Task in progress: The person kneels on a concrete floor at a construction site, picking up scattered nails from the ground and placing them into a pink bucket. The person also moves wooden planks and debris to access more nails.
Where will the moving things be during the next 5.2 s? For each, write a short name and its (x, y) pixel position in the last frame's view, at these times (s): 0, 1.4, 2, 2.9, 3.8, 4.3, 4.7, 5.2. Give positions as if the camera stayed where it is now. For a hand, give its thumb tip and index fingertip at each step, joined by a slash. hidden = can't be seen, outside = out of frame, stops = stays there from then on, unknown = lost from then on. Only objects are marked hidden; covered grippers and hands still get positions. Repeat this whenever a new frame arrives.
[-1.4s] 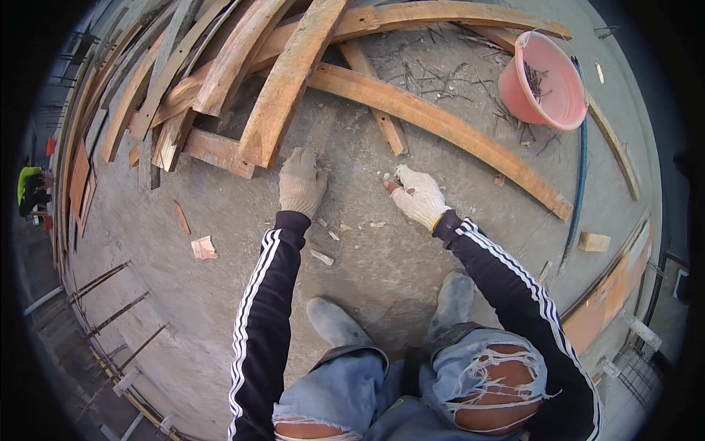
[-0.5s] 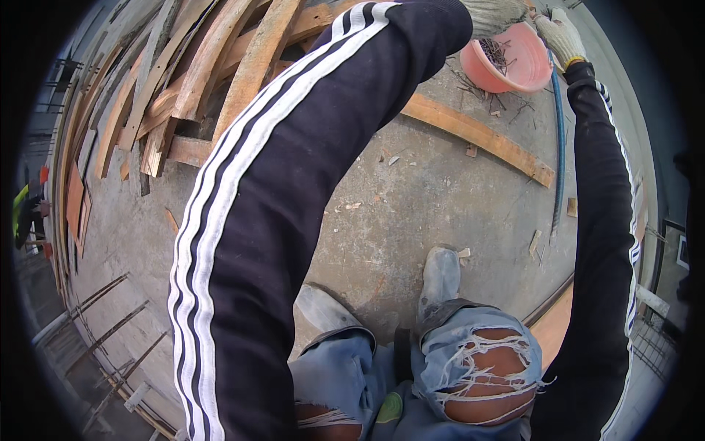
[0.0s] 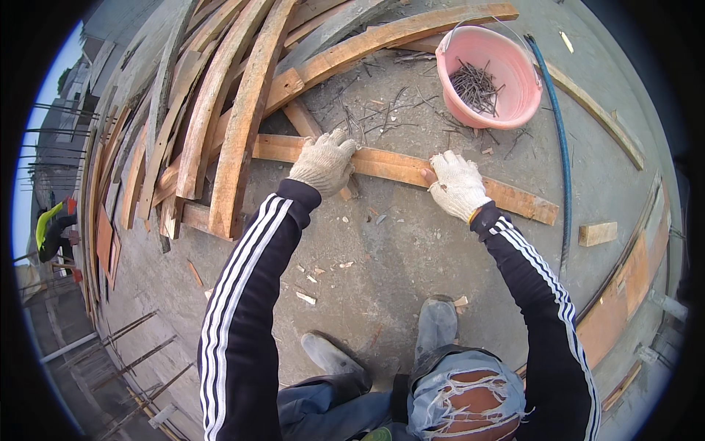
long orange-brown wooden plank: (405, 169) (386, 222) stops
handful of rusty nails: (377, 114) hidden (368, 130) (380, 142) hidden hidden hidden hidden
left hand: (346, 164)/(349, 147) (346, 161)/(337, 144) (346, 157)/(337, 143) (374, 158)/(369, 144) (415, 70)/(411, 55) (366, 156)/(373, 148) (366, 163)/(368, 150) (371, 166)/(367, 158)
right hand: (427, 172)/(437, 166) (363, 133)/(353, 120) (385, 132)/(379, 118) (388, 153)/(389, 138) (526, 90)/(529, 75) (410, 138)/(413, 125) (417, 161)/(421, 151) (416, 185)/(421, 171)

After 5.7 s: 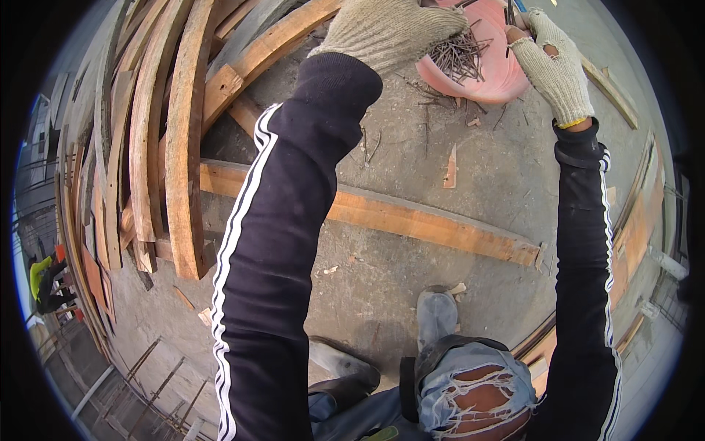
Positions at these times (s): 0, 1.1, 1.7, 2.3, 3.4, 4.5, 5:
small bunch of rusty nails: hidden (379, 147) (378, 150) outside hidden hidden hidden
left hand: (447, 23)/outside (364, 157)/(356, 147) (368, 160)/(359, 150) (430, 26)/(391, 25) (186, 310)/(178, 307) (149, 321)/(148, 321) (170, 322)/(167, 321)
right hand: (503, 40)/(511, 18) (368, 90)/(361, 72) (378, 98)/(374, 92) (491, 20)/(498, 10) (215, 314)/(207, 307) (179, 312)/(176, 301) (172, 305)/(171, 293)

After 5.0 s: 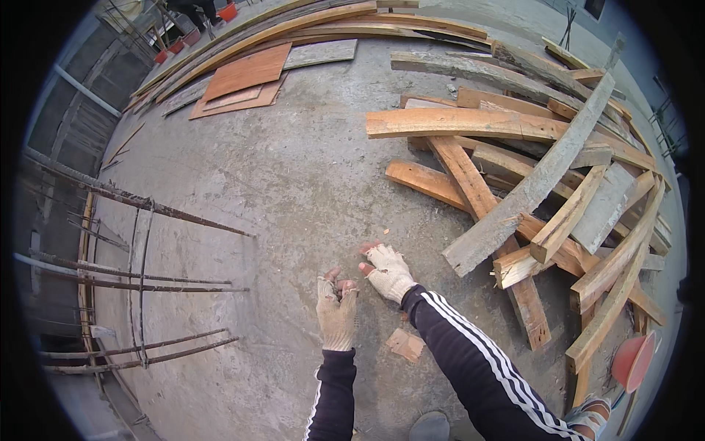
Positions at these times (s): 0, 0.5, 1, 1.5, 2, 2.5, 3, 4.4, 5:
pink plastic bucket: (633, 362) (633, 362) (633, 362) (633, 362) (640, 359) (609, 375) (607, 379) (601, 378) (597, 375)
left hand: (351, 285)/(339, 273) (539, 390)/(530, 379) (621, 410)/(644, 384) (629, 362)/(619, 348) (642, 339)/(635, 341) (601, 377)/(595, 361) (592, 387)/(590, 368) (582, 385)/(585, 364) (576, 385)/(580, 361)
right hand: (361, 268)/(366, 252) (544, 391)/(537, 380) unknown

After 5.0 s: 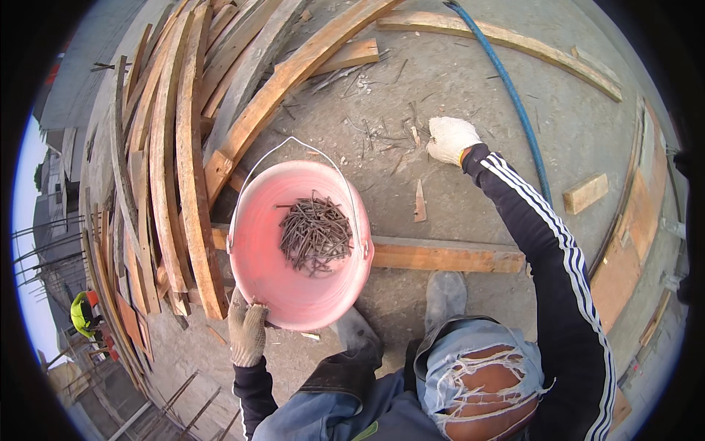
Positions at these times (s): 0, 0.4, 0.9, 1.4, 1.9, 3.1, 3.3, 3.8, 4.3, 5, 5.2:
small bunch of rusty nails: (430, 141) (414, 126) (373, 89) hidden hidden hidden hidden hidden hidden hidden hidden
small bunch of rusty nails: hidden hidden hidden hidden hidden (367, 139) (379, 130) (389, 131) (261, 205) hidden hidden
right hand: (434, 143)/(439, 134) (436, 143)/(436, 131) (383, 125)/(391, 105) (404, 121)/(416, 104) (406, 127)/(405, 117) (371, 134)/(387, 116) (383, 132)/(385, 115) (393, 136)/(395, 128) (304, 194)/(303, 172) (407, 162)/(399, 152) (403, 164)/(394, 154)

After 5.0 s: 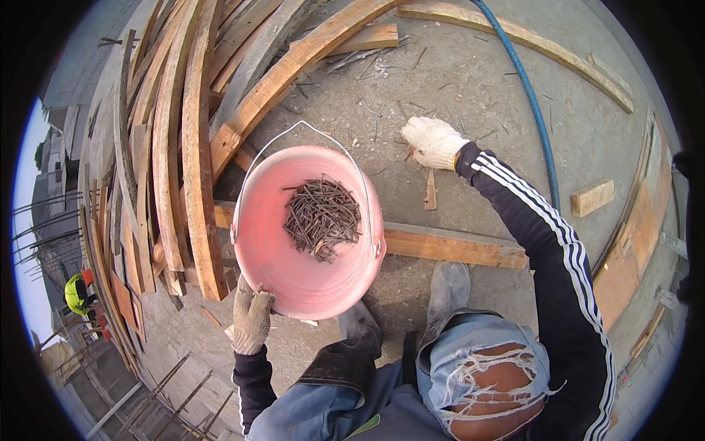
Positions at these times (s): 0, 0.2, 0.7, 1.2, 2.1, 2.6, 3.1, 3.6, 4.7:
right hand: (420, 149)/(412, 138) (416, 151)/(407, 140) (409, 159)/(400, 154) (403, 138)/(401, 129) (379, 122)/(385, 111) (385, 120)/(383, 110) (380, 123)/(381, 111) (382, 119)/(381, 117) (337, 179)/(334, 156)

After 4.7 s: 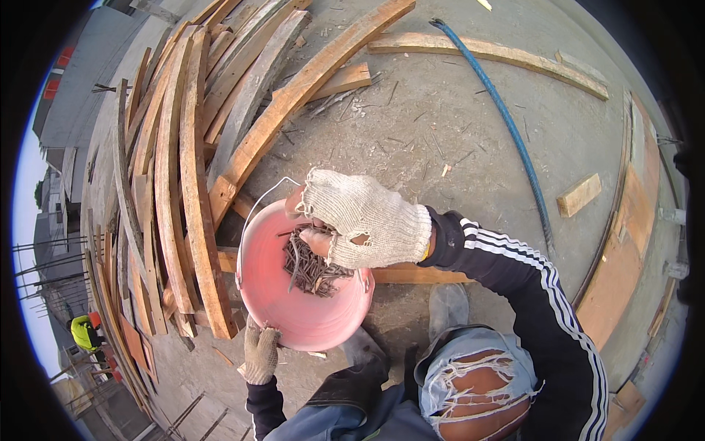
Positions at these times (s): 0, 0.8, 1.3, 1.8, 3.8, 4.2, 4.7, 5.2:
pink plastic bucket: (305, 276) (307, 278) (308, 279) (304, 278) (300, 282) (294, 281) (293, 278) (286, 286)
small bunch of rusty nails: hidden (380, 147) (349, 143) hidden hidden hidden hidden hidden
right hand: (321, 223)/(316, 203) (387, 150)/(392, 141) (351, 166)/(359, 152) (441, 152)/(446, 145) (467, 132)/(465, 124) (359, 225)/(356, 203) (481, 155)/(484, 149) (529, 129)/(531, 128)

